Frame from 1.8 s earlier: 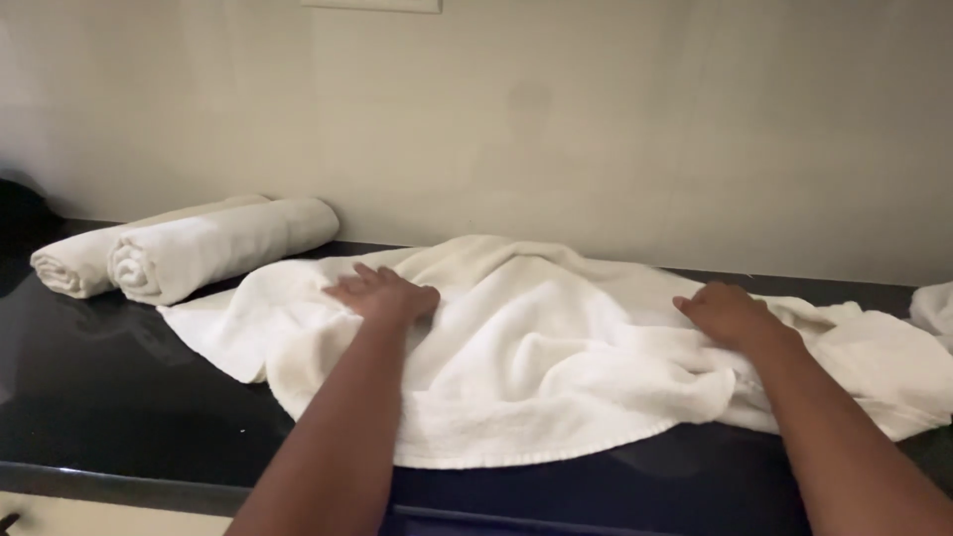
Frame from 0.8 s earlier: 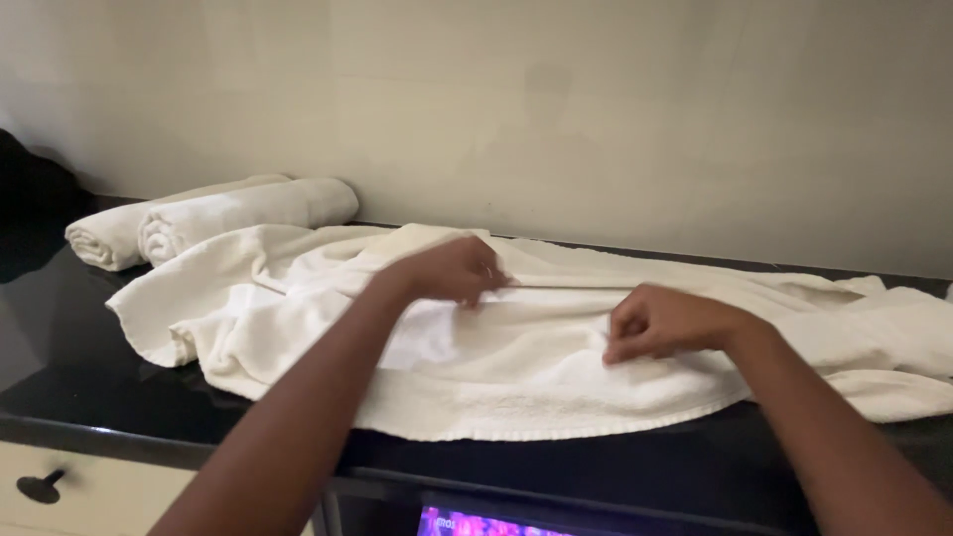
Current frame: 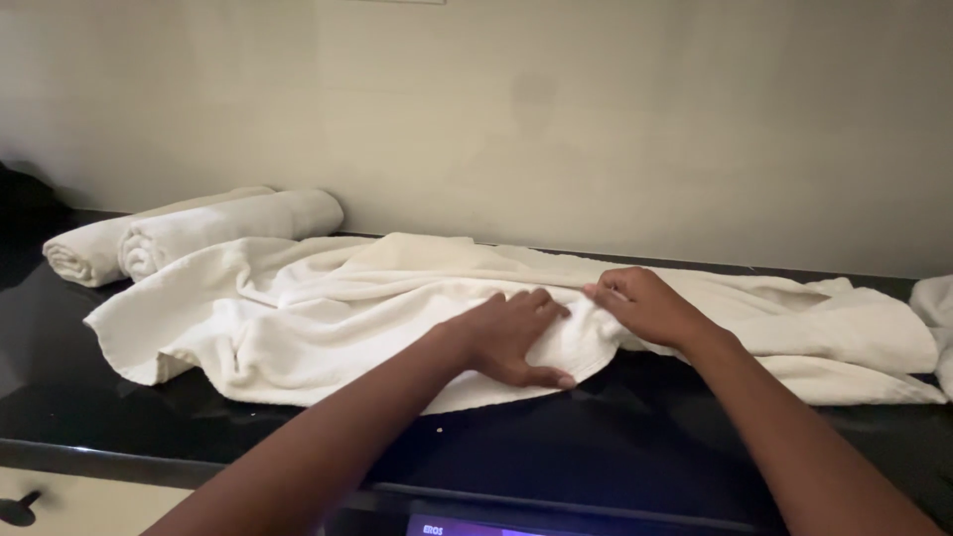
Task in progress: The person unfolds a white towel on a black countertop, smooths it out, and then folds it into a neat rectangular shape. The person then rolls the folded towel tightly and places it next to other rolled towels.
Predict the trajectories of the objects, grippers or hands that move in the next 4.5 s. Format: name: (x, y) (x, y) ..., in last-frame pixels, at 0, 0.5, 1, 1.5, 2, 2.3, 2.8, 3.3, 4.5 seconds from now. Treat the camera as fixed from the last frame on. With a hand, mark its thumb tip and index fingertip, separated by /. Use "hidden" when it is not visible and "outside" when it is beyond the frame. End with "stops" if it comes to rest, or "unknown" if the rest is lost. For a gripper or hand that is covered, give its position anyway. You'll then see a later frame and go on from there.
white towel: (514, 305) (510, 300) (505, 310) (507, 305) (503, 307) (504, 306) (514, 321) (531, 330) (535, 338)
left hand: (566, 373)/(560, 309) (515, 356)/(543, 319) (467, 311)/(469, 311) (506, 354)/(495, 322) (477, 336)/(474, 323) (470, 333)/(473, 316) (422, 361)/(469, 346) (426, 369)/(451, 364) (213, 337)/(238, 301)
right hand: (588, 295)/(606, 306) (619, 358)/(586, 299) (640, 346)/(614, 324) (615, 324)/(645, 332) (673, 365)/(674, 344) (830, 361)/(788, 328) (926, 404)/(901, 393) (910, 353)/(901, 350) (515, 387)/(517, 390)

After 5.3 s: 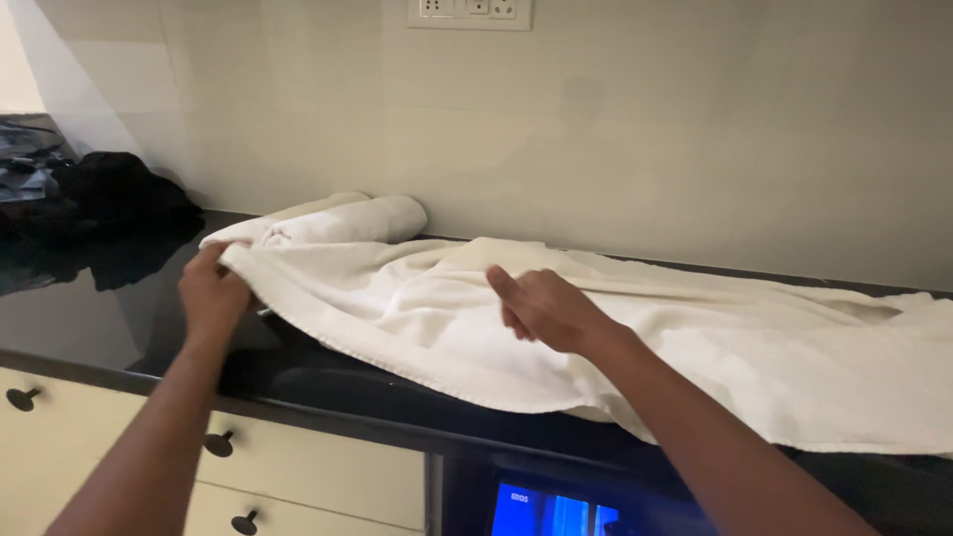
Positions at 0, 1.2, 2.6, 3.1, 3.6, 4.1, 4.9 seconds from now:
white towel: (618, 335) (635, 337) (647, 342) (657, 335) (661, 336) (666, 338) (679, 342)
left hand: (247, 267)/(251, 244) (401, 268)/(365, 300) (497, 347)/(502, 311) (396, 322)/(407, 292) (381, 300)/(387, 298) (366, 345)/(360, 331) (345, 350)/(351, 301)
right hand: (492, 274)/(530, 339) (448, 336)/(440, 310) (536, 316)/(524, 310) (589, 237)/(590, 226) (590, 230)/(587, 237) (582, 321)/(564, 286) (570, 332)/(558, 284)

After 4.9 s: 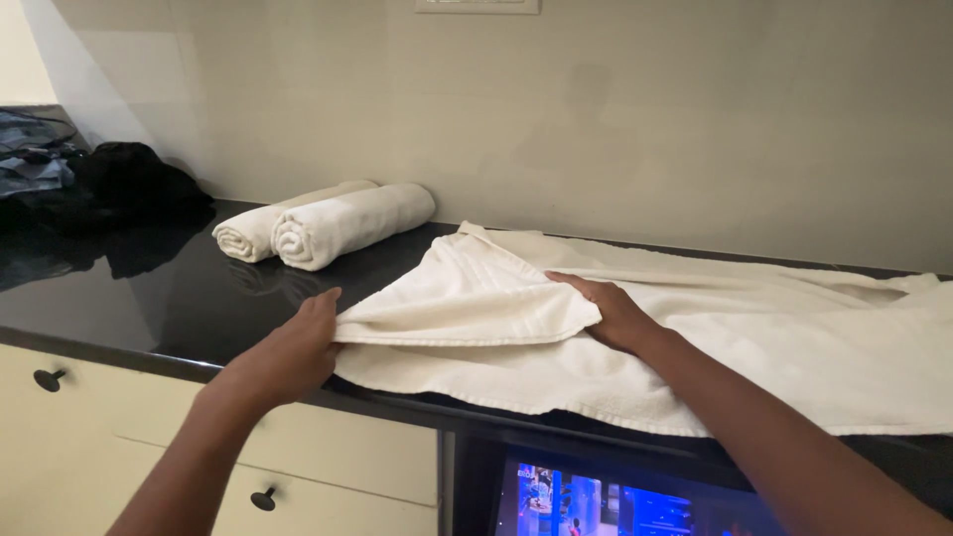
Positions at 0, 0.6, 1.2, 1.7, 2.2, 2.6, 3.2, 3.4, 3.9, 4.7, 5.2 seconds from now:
white towel: (663, 328) (621, 356) (619, 365) (631, 356) (617, 359) (613, 360) (598, 358) (598, 362) (619, 355) (637, 351) (599, 332)
left hand: (332, 341)/(337, 293) (315, 353)/(304, 345) (285, 430)/(296, 407) (506, 272)/(500, 275) (492, 286)/(510, 268) (469, 250)/(475, 244) (503, 272)/(504, 232) (541, 253)/(510, 232) (508, 259)/(514, 245) (622, 213)/(633, 196) (748, 391)/(718, 304)
right hand: (557, 319)/(544, 272) (555, 311)/(544, 262) (570, 303)/(565, 279) (593, 305)/(568, 319) (570, 308)/(567, 294) (573, 303)/(574, 279) (567, 316)/(566, 310) (579, 286)/(580, 291) (667, 294)/(658, 292) (788, 271)/(755, 259) (753, 274)/(733, 287)

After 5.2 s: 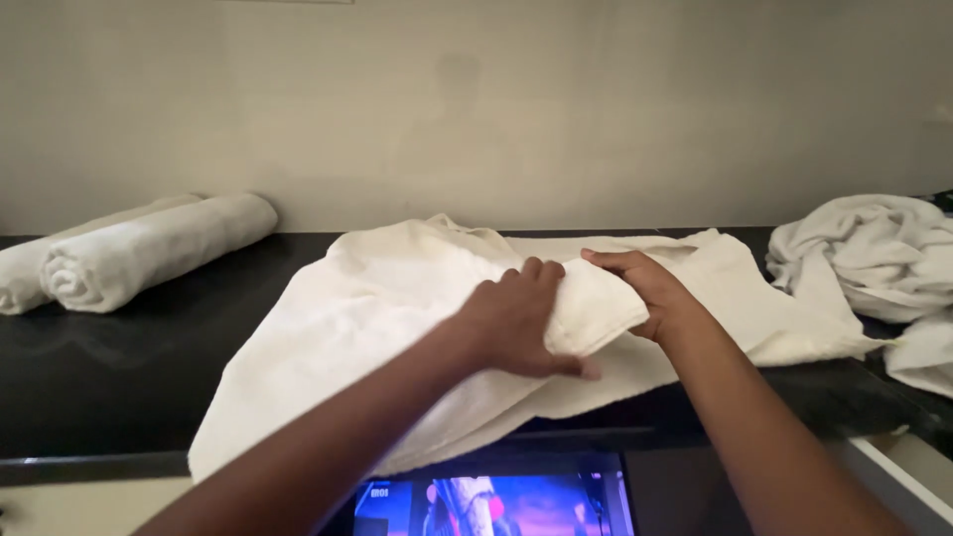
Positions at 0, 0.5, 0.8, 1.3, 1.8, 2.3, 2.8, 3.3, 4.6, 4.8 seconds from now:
white towel: (454, 328) (464, 331) (463, 331) (472, 332) (464, 335) (464, 350) (479, 352) (481, 355) (473, 356) (472, 354)
left hand: (585, 364)/(556, 285) (568, 320)/(552, 310) (551, 318)/(543, 318) (551, 254)/(536, 254) (560, 304)/(543, 300) (494, 166)/(486, 179) (516, 266)/(510, 269) (522, 270)/(523, 263) (512, 255)/(512, 257) (510, 255)/(514, 260)
right hand: (588, 251)/(574, 265) (760, 315)/(791, 310) (799, 334)/(844, 329) (729, 267)/(749, 274) (563, 298)/(575, 311) (558, 245)/(571, 247) (523, 267)/(535, 261) (527, 275)/(527, 250) (514, 271)/(520, 263) (517, 272)/(520, 264)

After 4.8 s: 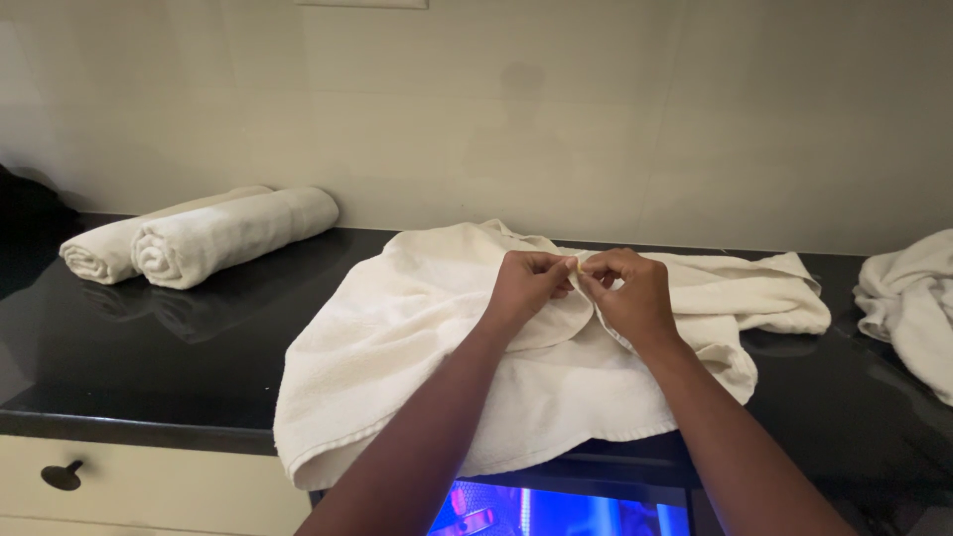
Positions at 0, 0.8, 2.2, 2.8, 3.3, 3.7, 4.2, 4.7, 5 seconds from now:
white towel: (529, 354) (527, 354) (531, 355) (535, 352) (528, 347) (484, 336) (475, 319) (451, 314) (440, 316)
left hand: (573, 259)/(576, 265) (577, 265)/(572, 274) (587, 276)/(578, 263) (588, 272)/(581, 277) (528, 218)/(522, 216) (451, 168)/(449, 165) (418, 155)/(402, 158) (389, 89)/(375, 87) (355, 83)/(342, 81)
right hand: (580, 276)/(584, 268) (601, 276)/(591, 257) (594, 287)/(600, 278) (594, 294)/(592, 280) (546, 239)/(556, 258) (507, 221)/(500, 234) (525, 180)/(543, 205) (484, 227)/(523, 218) (493, 243)/(509, 243)

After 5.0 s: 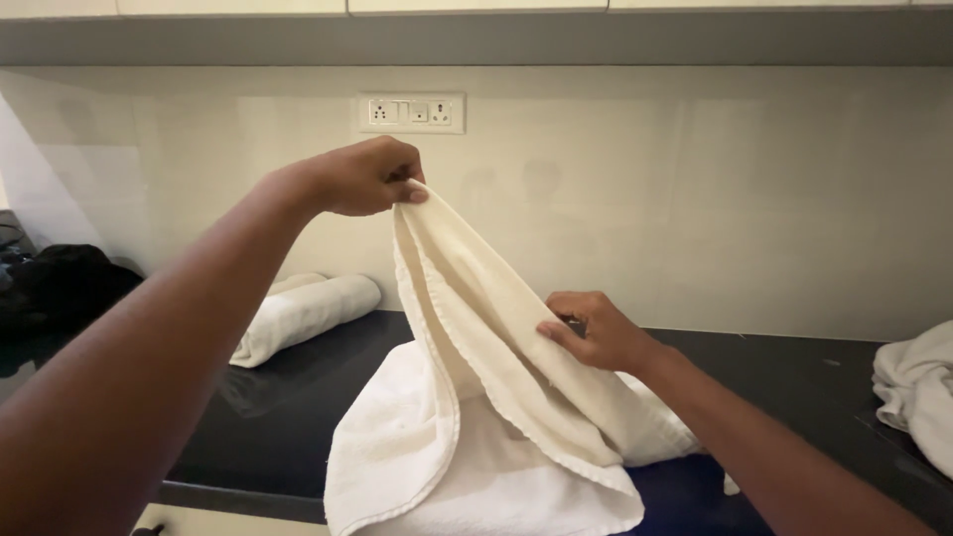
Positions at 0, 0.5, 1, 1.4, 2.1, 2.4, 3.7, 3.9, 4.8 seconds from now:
white towel: (491, 395) (479, 396) (461, 395) (433, 393) (448, 326) (450, 301) (477, 340) (474, 343) (538, 271)
left hand: (427, 195)/(415, 193) (393, 197)/(383, 197) (345, 165)/(335, 164) (314, 149)/(303, 146) (291, 107)/(277, 106) (290, 86)/(279, 85) (270, 88)/(259, 87) (255, 90)/(246, 89) (222, 70)/(214, 85)
right hand: (540, 327)/(554, 327) (555, 317)/(544, 323) (542, 353)/(551, 352) (551, 401)/(542, 400) (634, 244)/(617, 242) (675, 210)/(647, 215) (727, 315)/(739, 322) (761, 367)/(773, 361) (846, 128)/(846, 144)

